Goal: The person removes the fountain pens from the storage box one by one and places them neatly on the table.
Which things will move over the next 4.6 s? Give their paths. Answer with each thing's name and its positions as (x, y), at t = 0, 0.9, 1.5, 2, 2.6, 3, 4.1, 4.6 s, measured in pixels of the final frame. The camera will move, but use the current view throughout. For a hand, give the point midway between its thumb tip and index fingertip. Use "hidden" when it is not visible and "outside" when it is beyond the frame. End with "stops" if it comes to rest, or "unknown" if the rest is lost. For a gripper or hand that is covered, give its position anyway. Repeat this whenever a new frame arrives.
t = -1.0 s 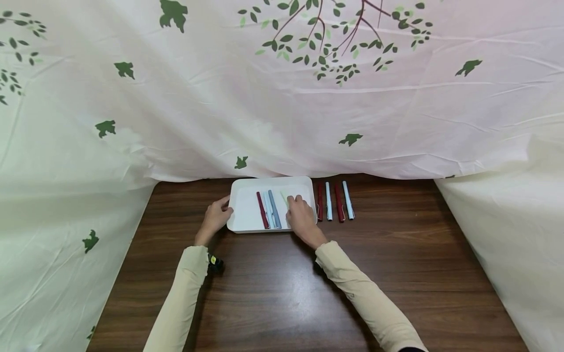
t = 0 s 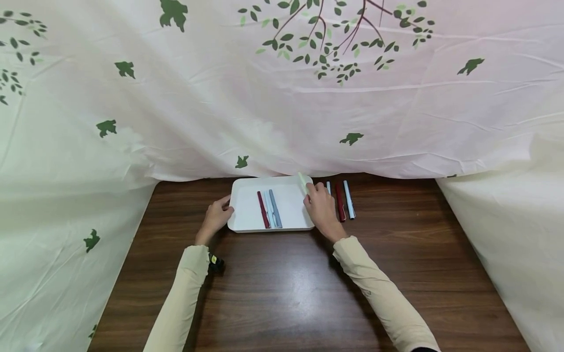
pale green fountain pen: (305, 186) (328, 183) (351, 185) (358, 188) (360, 195) stops
right hand: (312, 191) (336, 189) (357, 190) (365, 193) (368, 198) (367, 195) (332, 190) (310, 190)

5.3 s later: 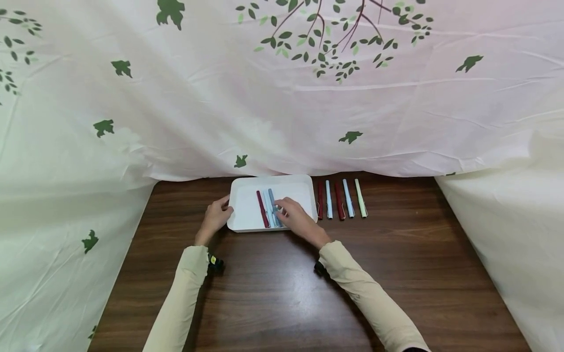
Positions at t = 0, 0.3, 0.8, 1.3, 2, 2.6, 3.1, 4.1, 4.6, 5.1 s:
light blue fountain pen: (269, 208) (267, 203) (282, 204) (279, 201) (276, 202) (281, 197) (295, 189) (327, 184) (345, 182) (361, 185)
gray-blue fountain pen: (274, 207) (274, 200) (292, 204) stops
right hand: (277, 210) (271, 217) (274, 219) (285, 215) (287, 209) (291, 200) (304, 195) (337, 191) (355, 189) (371, 191)

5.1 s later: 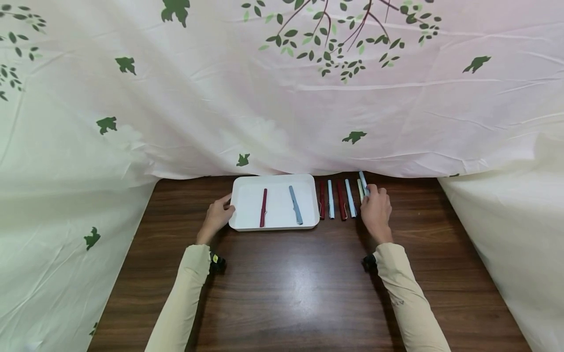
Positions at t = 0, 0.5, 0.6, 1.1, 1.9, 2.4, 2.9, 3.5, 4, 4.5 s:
light blue fountain pen: (365, 186) (371, 190) (370, 192) (370, 194) (374, 197) stops
right hand: (374, 192) (381, 195) (381, 196) (381, 199) (378, 192) (365, 191) (345, 186) (315, 190) (283, 200) (270, 212)

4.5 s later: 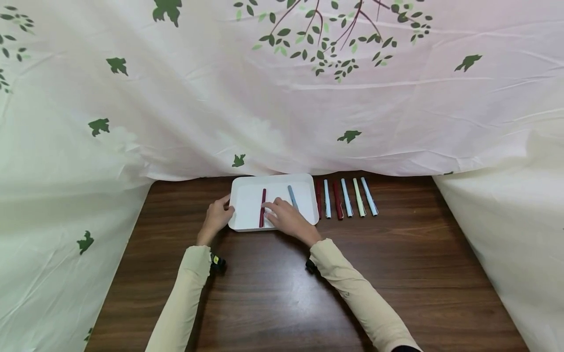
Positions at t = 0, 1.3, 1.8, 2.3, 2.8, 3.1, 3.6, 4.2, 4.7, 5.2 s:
dark red fountain pen: (263, 207) (273, 201) (274, 197) (285, 187) (302, 180) (316, 179) (334, 181) (359, 183) (376, 189) (379, 193)
right hand: (267, 212) (282, 207) (285, 202) (296, 196) (313, 189) (326, 188) (344, 188) (368, 190) (383, 194) (389, 198)

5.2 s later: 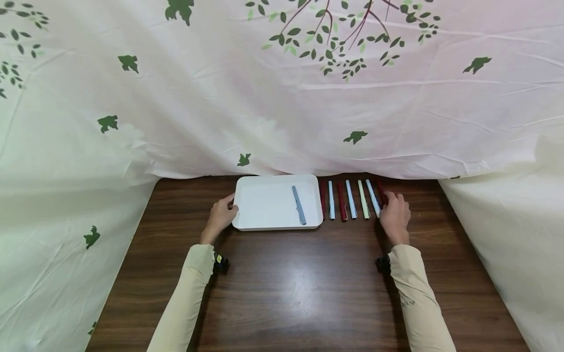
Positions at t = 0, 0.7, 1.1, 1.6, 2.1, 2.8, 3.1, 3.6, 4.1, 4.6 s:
right hand: (393, 199) (395, 197) (393, 197) (373, 185) (348, 189) (317, 191) (302, 196) (302, 211) (307, 212) (308, 214)

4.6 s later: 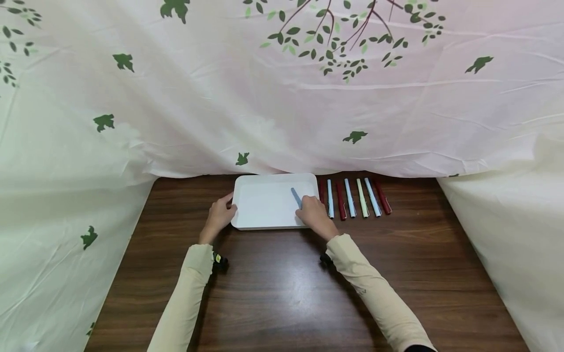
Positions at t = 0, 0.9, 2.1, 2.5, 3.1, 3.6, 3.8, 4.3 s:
gray-blue fountain pen: (298, 200) (295, 202) (301, 188) (314, 185) (339, 187) (364, 186) (371, 186) (388, 189)
right hand: (306, 212) (306, 213) (314, 198) (329, 195) (351, 193) (374, 196) (381, 195) (397, 195)

